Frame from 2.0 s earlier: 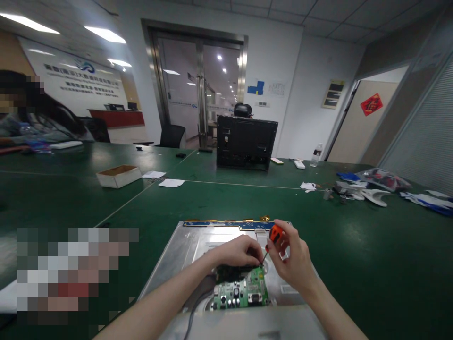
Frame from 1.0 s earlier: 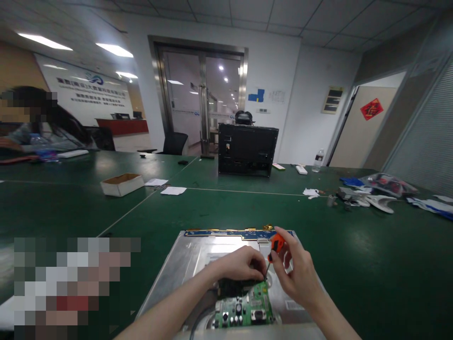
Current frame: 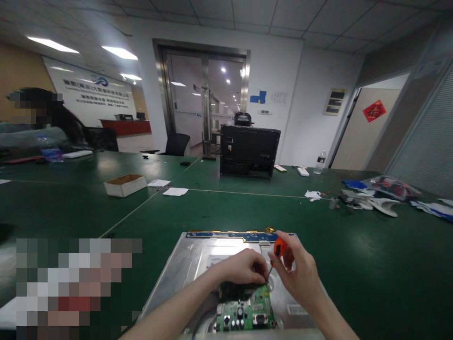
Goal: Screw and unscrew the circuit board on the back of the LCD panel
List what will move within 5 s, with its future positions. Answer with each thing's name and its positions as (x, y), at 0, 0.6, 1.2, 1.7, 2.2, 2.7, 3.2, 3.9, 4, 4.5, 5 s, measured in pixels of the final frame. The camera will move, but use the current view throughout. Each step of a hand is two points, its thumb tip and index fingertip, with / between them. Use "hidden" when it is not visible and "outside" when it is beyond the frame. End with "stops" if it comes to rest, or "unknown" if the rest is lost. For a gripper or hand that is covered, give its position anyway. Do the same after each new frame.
right hand: (275, 253)/(275, 235) (274, 255)/(274, 234) (275, 254)/(274, 232) (276, 254)/(276, 233) (275, 255)/(275, 234) (275, 255)/(277, 237) (278, 256)/(277, 234) (273, 240)/(274, 240) (270, 236)/(280, 242) (271, 254)/(263, 249) (271, 258)/(265, 250)

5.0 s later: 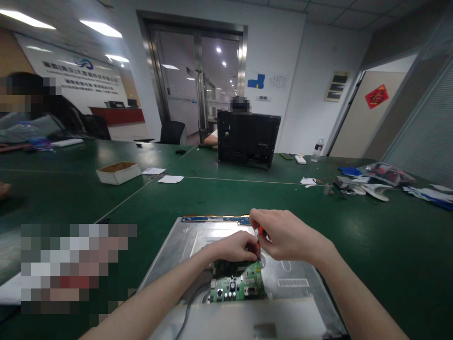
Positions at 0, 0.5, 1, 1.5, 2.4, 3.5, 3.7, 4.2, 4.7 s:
right hand: (261, 238)/(255, 232) (262, 237)/(255, 230) (261, 238)/(260, 234) (260, 236)/(263, 231) (265, 232)/(261, 227) (264, 237)/(259, 230) (259, 229)/(263, 225) (261, 229)/(260, 224) (262, 234)/(257, 228)

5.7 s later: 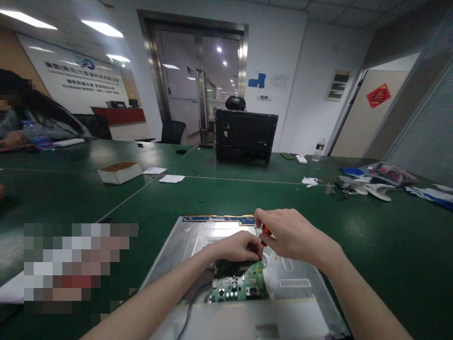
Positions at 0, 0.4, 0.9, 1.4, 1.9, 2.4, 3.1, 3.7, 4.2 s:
right hand: (265, 234)/(259, 228) (255, 234)/(261, 227) (263, 239)/(255, 231) (256, 224)/(262, 226) (253, 232)/(265, 226) (263, 236)/(261, 228) (261, 234)/(259, 226) (258, 222)/(266, 229) (262, 237)/(256, 230)

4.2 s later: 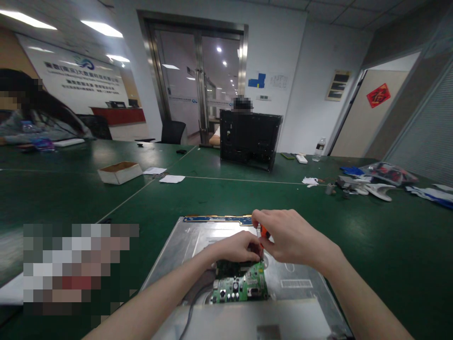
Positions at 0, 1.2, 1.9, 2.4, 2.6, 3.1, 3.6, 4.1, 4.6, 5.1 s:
right hand: (263, 238)/(257, 230) (263, 239)/(258, 230) (266, 237)/(259, 227) (264, 230)/(265, 226) (265, 238)/(261, 228) (267, 238)/(261, 227) (260, 225)/(270, 228) (257, 230)/(269, 227) (259, 231)/(267, 225) (262, 239)/(260, 223)

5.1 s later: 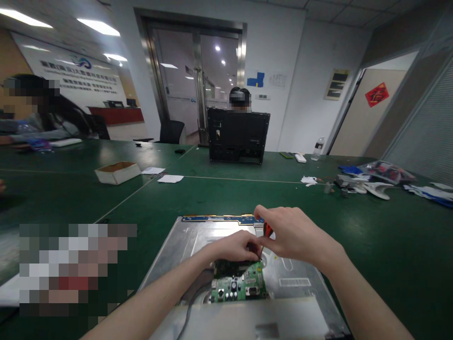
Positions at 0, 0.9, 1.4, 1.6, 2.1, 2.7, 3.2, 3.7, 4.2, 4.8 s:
right hand: (260, 238)/(259, 223) (260, 227)/(263, 224) (255, 226)/(267, 228) (263, 231)/(262, 226) (257, 225)/(265, 226) (264, 228)/(262, 224) (264, 229)/(262, 222) (261, 232)/(261, 224) (259, 231)/(267, 227) (266, 231)/(265, 227)

